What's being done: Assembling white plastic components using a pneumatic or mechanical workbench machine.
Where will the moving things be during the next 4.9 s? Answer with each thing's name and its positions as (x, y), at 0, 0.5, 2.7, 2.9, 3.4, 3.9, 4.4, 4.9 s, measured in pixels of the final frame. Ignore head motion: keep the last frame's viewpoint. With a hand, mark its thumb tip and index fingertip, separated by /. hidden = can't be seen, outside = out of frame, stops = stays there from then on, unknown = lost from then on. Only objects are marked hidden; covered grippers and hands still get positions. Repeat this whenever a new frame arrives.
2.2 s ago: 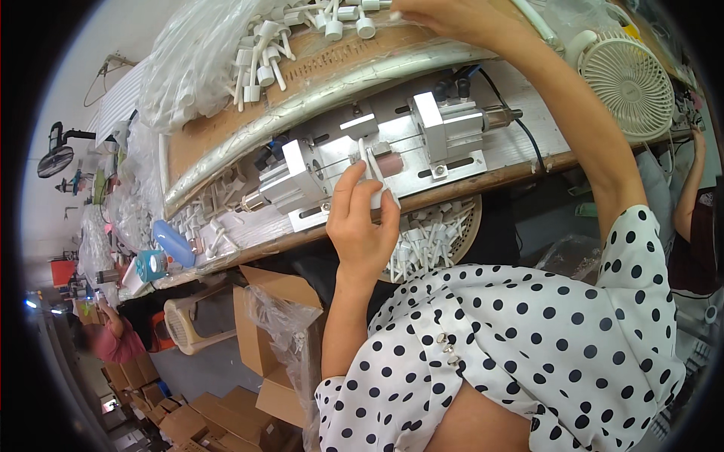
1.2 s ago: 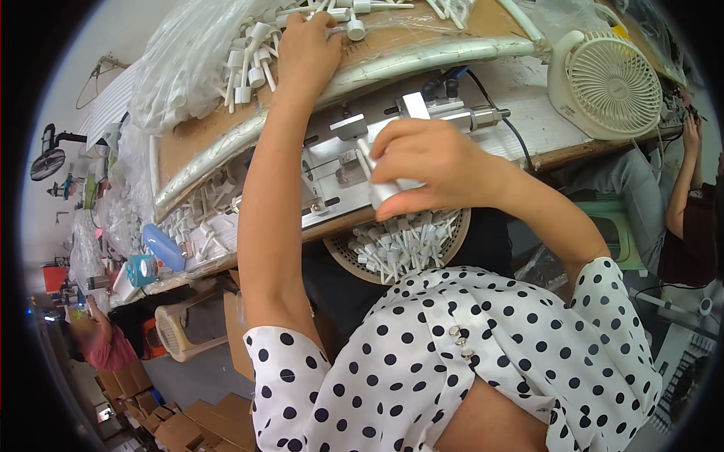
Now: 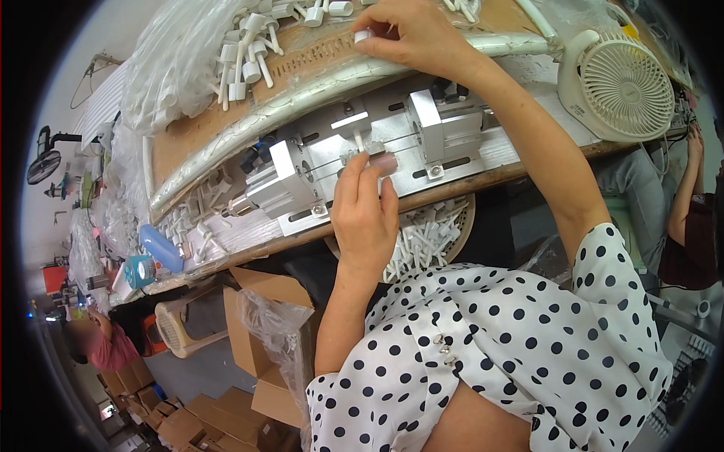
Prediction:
round beige basket of white parts: (421, 237) (421, 237) (406, 237) (411, 237) (407, 236) (411, 231) (416, 235) (405, 242)
white plastic pump head: (364, 36) (393, 92) hidden hidden hidden hidden hidden hidden
left hand: (385, 182)/(380, 169) (384, 184)/(377, 171) (320, 240)/(305, 226) (324, 244)/(312, 231) (310, 226)/(307, 223) (324, 221)/(313, 218) (342, 246)/(329, 239) (348, 254)/(338, 245)
right hand: (366, 42)/(363, 30) (400, 114)/(395, 88) (452, 250)/(448, 254) (463, 212)/(459, 213) (448, 245)/(446, 249) (425, 264)/(426, 268) (439, 263)/(436, 268) (451, 257)/(451, 259)

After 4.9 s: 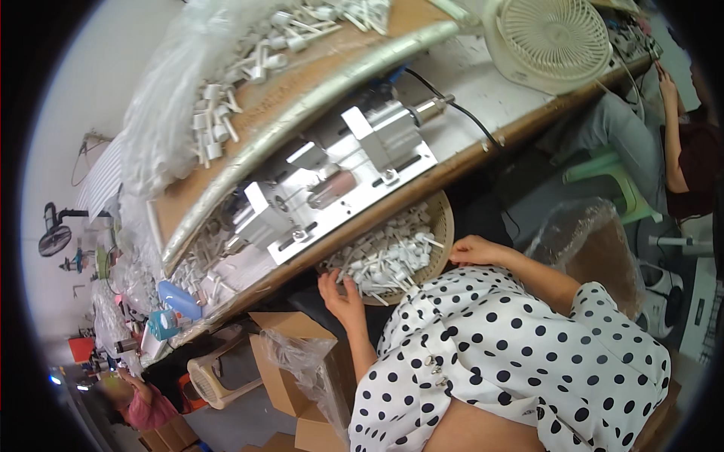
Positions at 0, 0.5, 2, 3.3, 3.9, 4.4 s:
round beige basket of white parts: (390, 251) (370, 254) stops
white plastic pump head: hidden hidden (315, 173) (327, 189) hidden hidden
white plastic pump head: hidden hidden (231, 195) (306, 229) (326, 207) (318, 176)
white plastic pump head: hidden (268, 62) (268, 62) (268, 62) (278, 74) (301, 77)
left hand: (347, 277)/(337, 270) (348, 277)/(340, 270) (232, 205)/(220, 185) (321, 249)/(308, 236) (340, 228)/(330, 214) (345, 202)/(335, 188)
right hand: (449, 257)/(451, 260) (438, 220)/(435, 214) (349, 201)/(343, 196) (320, 165)/(313, 150) (285, 79)/(283, 63) (300, 93)/(317, 75)

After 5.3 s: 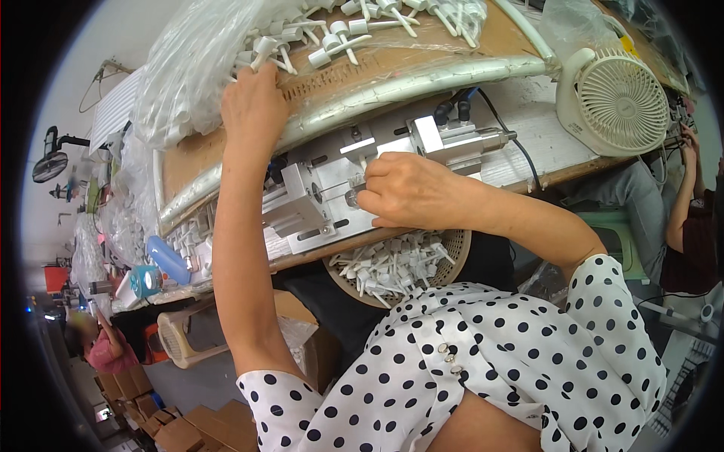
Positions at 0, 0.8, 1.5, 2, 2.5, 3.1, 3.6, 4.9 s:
white plastic pump head: (262, 54) (249, 107) (247, 96) (231, 136) (365, 179) (376, 194) (376, 194) hidden
white plastic pump head: hidden (349, 90) (362, 165) (388, 227) hidden hidden hidden hidden
white plastic pump head: hidden (294, 90) (294, 90) (286, 97) (356, 70) stops
white plastic pump head: hidden hidden hidden hidden hidden (402, 166) (364, 164) hidden
white plastic pump head: hidden hidden hidden hidden (255, 118) (255, 118) (253, 115) (363, 164)
left hand: (271, 86)/(267, 74) (253, 81)/(260, 88) (232, 82)/(250, 82) (216, 112)/(235, 113) (389, 212)/(381, 193) (272, 141)/(265, 130) (258, 125)/(248, 116) (389, 199)/(379, 182)
right hand: (379, 213)/(384, 199) (349, 97)/(352, 88) (381, 205)/(387, 199) (297, 92)/(284, 89) (344, 30)/(331, 20) (401, 198)/(403, 163) (377, 219)/(385, 199) (416, 234)/(424, 196)

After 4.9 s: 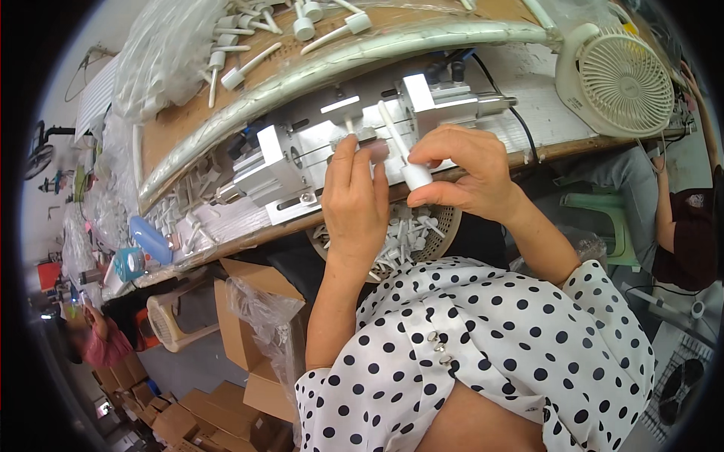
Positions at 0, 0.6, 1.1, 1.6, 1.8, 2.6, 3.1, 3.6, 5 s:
white plastic pump head: (407, 158) (399, 188) (380, 228) (396, 251) (399, 255) (413, 246) (423, 248) (437, 262) (350, 232)
left hand: (378, 167)/(369, 149) (377, 189)/(371, 171) (382, 212)/(377, 212) (388, 230)/(392, 232) (388, 233)/(394, 237) (410, 237)/(404, 235) (420, 237)/(415, 237) (425, 239)/(434, 245) (343, 212)/(355, 197)
right hand: (408, 204)/(418, 163) (409, 234)/(410, 183) (399, 245)/(401, 215) (407, 215)/(406, 211) (407, 213)/(407, 211) (415, 211)/(407, 209) (424, 205)/(410, 211) (430, 202)/(429, 212) (381, 8)/outside

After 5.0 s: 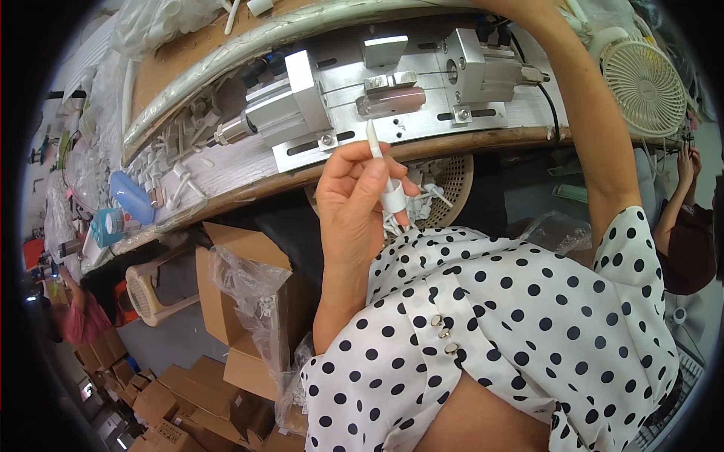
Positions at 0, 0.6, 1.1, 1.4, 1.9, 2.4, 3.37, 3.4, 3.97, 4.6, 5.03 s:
white plastic pump head: (386, 181) (361, 165) (338, 171) (331, 164) (335, 153) outside (407, 106) (407, 106) hidden hidden hidden
white plastic pump head: hidden (422, 128) (392, 99) (390, 97) (407, 116) hidden hidden hidden hidden hidden hidden
white plastic pump head: hidden hidden hidden hidden outside outside (451, 72) (433, 94) (384, 80) hidden hidden
white plastic pump head: hidden hidden hidden hidden hidden hidden outside outside (321, 43) (395, 73) (414, 99)
white plastic pump head: hidden hidden hidden hidden hidden hidden outside outside outside outside (478, 98)
left hand: (370, 162)/(383, 148) (343, 161)/(348, 142) (325, 169)/(321, 137) (325, 162)/(322, 136) (344, 162)/(340, 144) (266, 13)/outside outside outside (319, 95)/(309, 72) (401, 125)/(394, 106) (298, 0)/outside
right hand: outside (425, 177)/(438, 136) (394, 146)/(403, 118) (393, 140)/(404, 113) (390, 6)/outside outside (458, 93)/(443, 66) (447, 106)/(434, 81) (400, 130)/(405, 123) outside (464, 125)/(466, 89)

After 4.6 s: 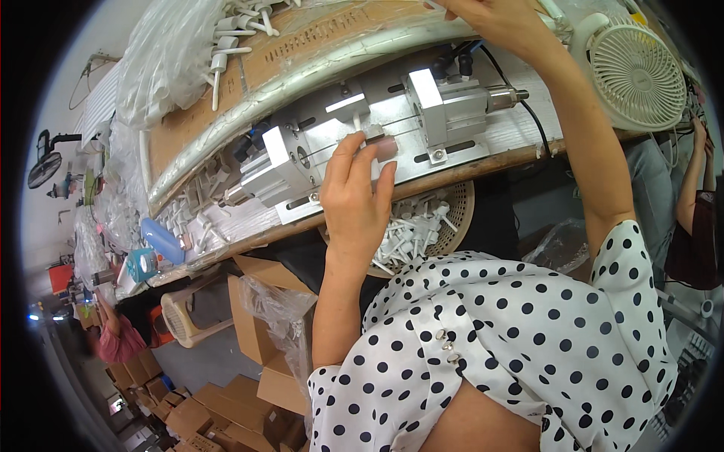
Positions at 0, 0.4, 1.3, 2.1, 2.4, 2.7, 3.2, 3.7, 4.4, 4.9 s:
white plastic pump head: (359, 127) (371, 155) hidden hidden hidden hidden hidden hidden hidden hidden
white plastic pump head: (437, 6) (420, 152) (357, 124) hidden hidden hidden hidden hidden hidden hidden
white plastic pump head: hidden hidden hidden (359, 149) (354, 133) (356, 175) hidden hidden hidden hidden
white plastic pump head: hidden hidden hidden hidden hidden (385, 158) (354, 121) hidden hidden hidden
left hand: (384, 165)/(373, 149) (267, 64)/(253, 61) (213, 48)/(202, 40) (375, 181)/(370, 163) (385, 174)/(379, 152) (375, 194)/(361, 180) (374, 266)/(365, 253) (351, 254)/(339, 241) (328, 243)/(314, 233) (331, 242)/(320, 231)
right hand: outside (424, 170)/(420, 135) (378, 178)/(385, 167) (372, 15)/(381, 4) (394, 53)/(394, 30) (398, 174)/(391, 156) (381, 171)/(382, 163) (433, 266)/(432, 252) (421, 248)/(421, 243) (426, 247)/(428, 243)

